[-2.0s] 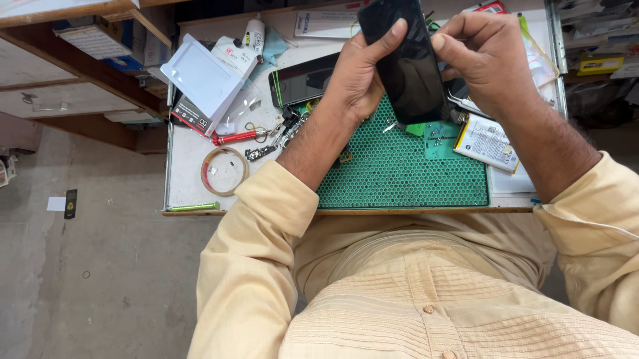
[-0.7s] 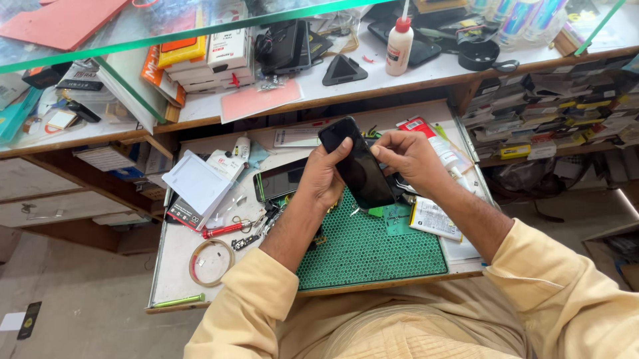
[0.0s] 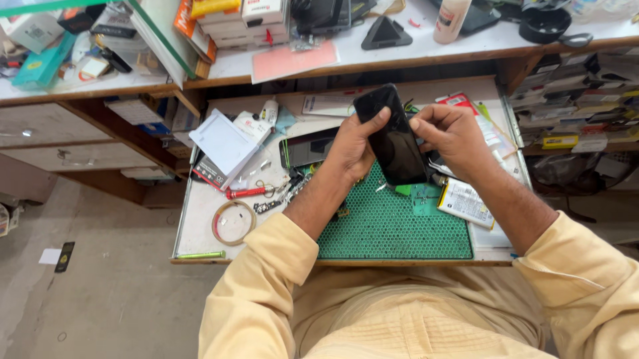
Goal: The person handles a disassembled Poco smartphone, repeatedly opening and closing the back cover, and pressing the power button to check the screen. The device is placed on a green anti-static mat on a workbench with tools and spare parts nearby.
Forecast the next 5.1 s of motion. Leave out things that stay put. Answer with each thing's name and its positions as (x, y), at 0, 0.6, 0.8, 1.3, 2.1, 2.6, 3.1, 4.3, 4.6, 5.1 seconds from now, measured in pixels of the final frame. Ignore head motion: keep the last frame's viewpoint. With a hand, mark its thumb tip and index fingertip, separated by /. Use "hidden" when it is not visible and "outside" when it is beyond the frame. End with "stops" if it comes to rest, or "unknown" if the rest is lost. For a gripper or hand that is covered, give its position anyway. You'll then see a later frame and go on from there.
black Poco smartphone without back cover: (390, 135) (381, 135) (379, 134) (379, 131) (377, 132) (377, 131) (375, 130) (396, 200) stops
left hand: (386, 111)/(389, 106) (377, 115)/(382, 111) (376, 116)/(380, 111) (375, 113)/(380, 112) (373, 115)/(378, 112) (372, 114)/(377, 111) (372, 113)/(378, 109) (374, 173)/(387, 173) (375, 176)/(386, 170) (383, 195)/(387, 181)
right hand: (414, 124)/(414, 129) (405, 125)/(404, 131) (403, 125)/(403, 130) (402, 122)/(403, 128) (400, 124)/(401, 129) (399, 124)/(400, 128) (400, 123)/(401, 127) (460, 171)/(450, 170) (408, 217)/(412, 175) (408, 222)/(409, 179)

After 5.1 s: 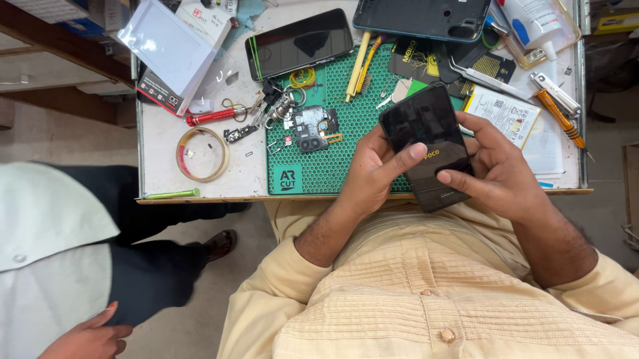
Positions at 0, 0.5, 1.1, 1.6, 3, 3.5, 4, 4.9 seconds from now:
black Poco smartphone without back cover: (427, 148) (430, 150) (432, 118) (404, 150) (421, 159) (419, 156) (420, 163) (405, 140)
left hand: (416, 149)/(420, 123) (406, 141)/(422, 128) (428, 176)/(416, 117) (410, 163)/(419, 148) (427, 174)/(424, 158) (424, 171)/(422, 153) (426, 178)/(422, 162) (415, 156)/(411, 124)
right hand: (444, 178)/(449, 117) (447, 179)/(452, 118) (455, 156)/(458, 139) (425, 139)/(424, 122) (442, 145)/(441, 127) (442, 138)/(440, 124) (447, 149)/(451, 138) (432, 129)/(456, 88)

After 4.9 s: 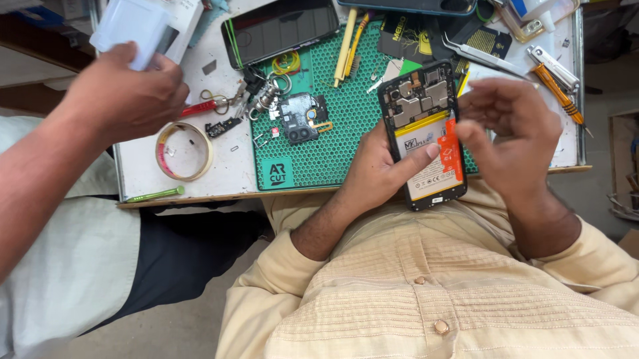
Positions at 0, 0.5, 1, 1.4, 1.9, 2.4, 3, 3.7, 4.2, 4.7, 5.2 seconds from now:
black Poco smartphone without back cover: (424, 136) (434, 138) (435, 141) (435, 142) (435, 148) (416, 119) (421, 158) (437, 119) (435, 127) stops
left hand: (436, 151)/(429, 119) (441, 157)/(434, 115) (444, 158)/(436, 119) (443, 160)/(434, 122) (442, 165)/(435, 130) (442, 176)/(425, 121) (411, 146)/(415, 132) (421, 103)/(426, 81) (412, 108)/(422, 91) stops
right hand: (453, 125)/(476, 83) (450, 124)/(452, 91) (453, 131)/(448, 98) (451, 128)/(447, 103) (454, 133)/(447, 103) (435, 169)/(437, 138) (456, 191)/(453, 171) (483, 105)/(470, 109) (473, 115)/(467, 120) (470, 116)/(464, 117) (468, 116)/(463, 115)

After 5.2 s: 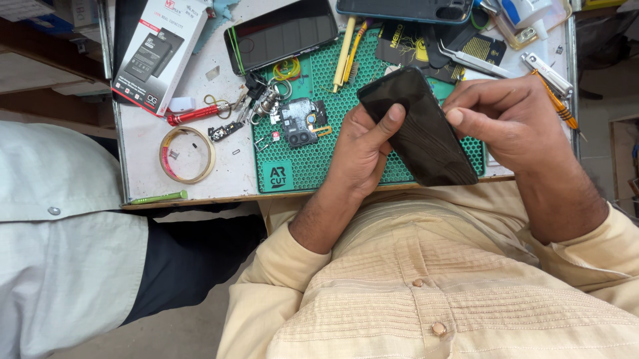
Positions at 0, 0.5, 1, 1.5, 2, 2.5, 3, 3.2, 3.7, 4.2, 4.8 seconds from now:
black Poco smartphone without back cover: (417, 128) (427, 119) (433, 106) (432, 99) (429, 97) (431, 94) (434, 94) (433, 94) stops
left hand: (397, 110)/(408, 94) (406, 92)/(417, 73) (415, 77)/(422, 63) (418, 63)/(425, 55) (413, 59)/(422, 51) (416, 55)/(424, 43) (423, 49)/(432, 40) stops
right hand: (451, 119)/(446, 118) (460, 101)/(456, 110) (464, 90)/(459, 101) (465, 83)/(460, 95) (461, 82)/(459, 94) (463, 79)/(459, 90) (468, 77)/(463, 87) (468, 79)/(464, 88) (468, 79)/(463, 92) stops

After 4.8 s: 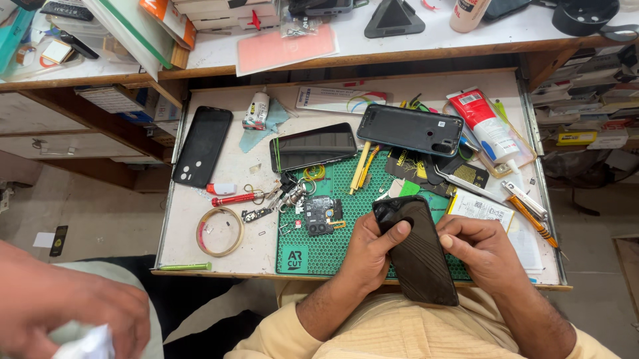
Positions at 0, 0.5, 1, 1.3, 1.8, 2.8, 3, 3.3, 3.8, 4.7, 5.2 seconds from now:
black Poco smartphone without back cover: (415, 250) (414, 251) (412, 249) (412, 246) (410, 245) (407, 232) (407, 232) (411, 237) (419, 226) (414, 225) (408, 226)
left hand: (406, 225)/(413, 212) (403, 225)/(411, 210) (400, 222)/(409, 209) (400, 219)/(407, 207) (397, 217)/(405, 206) (396, 208)/(398, 197) (398, 211)/(400, 198) (394, 215)/(404, 208) (371, 220)/(399, 203) (390, 263)/(399, 216) (374, 255)/(392, 216)
right hand: (444, 241)/(441, 247) (442, 239)/(439, 245) (440, 237)/(437, 243) (442, 234)/(437, 238) (442, 229)/(431, 230) (432, 256)/(423, 213) (429, 257)/(415, 216) (434, 255)/(416, 218) (478, 215)/(416, 206) (468, 242)/(418, 214) (465, 247)/(415, 215)

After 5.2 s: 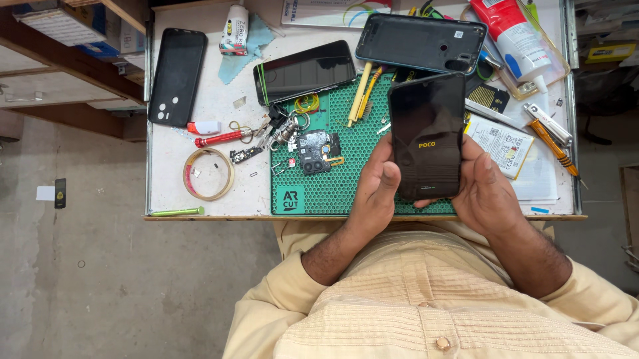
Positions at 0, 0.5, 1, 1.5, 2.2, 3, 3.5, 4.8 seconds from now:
black Poco smartphone without back cover: (427, 138) (428, 148) (429, 148) (429, 148) (431, 151) (429, 149) (434, 151) (427, 148)
left hand: (389, 168)/(408, 129) (395, 180)/(413, 141) (396, 180)/(414, 141) (397, 181)/(413, 141) (400, 182)/(418, 144) (394, 177)/(410, 134) (402, 177)/(418, 134) (390, 178)/(404, 139)
right hand: (494, 155)/(434, 128) (484, 172)/(433, 139) (486, 174)/(433, 141) (486, 175)/(434, 143) (487, 176)/(434, 145) (493, 179)/(435, 141) (492, 181)/(437, 141) (479, 184)/(430, 149)

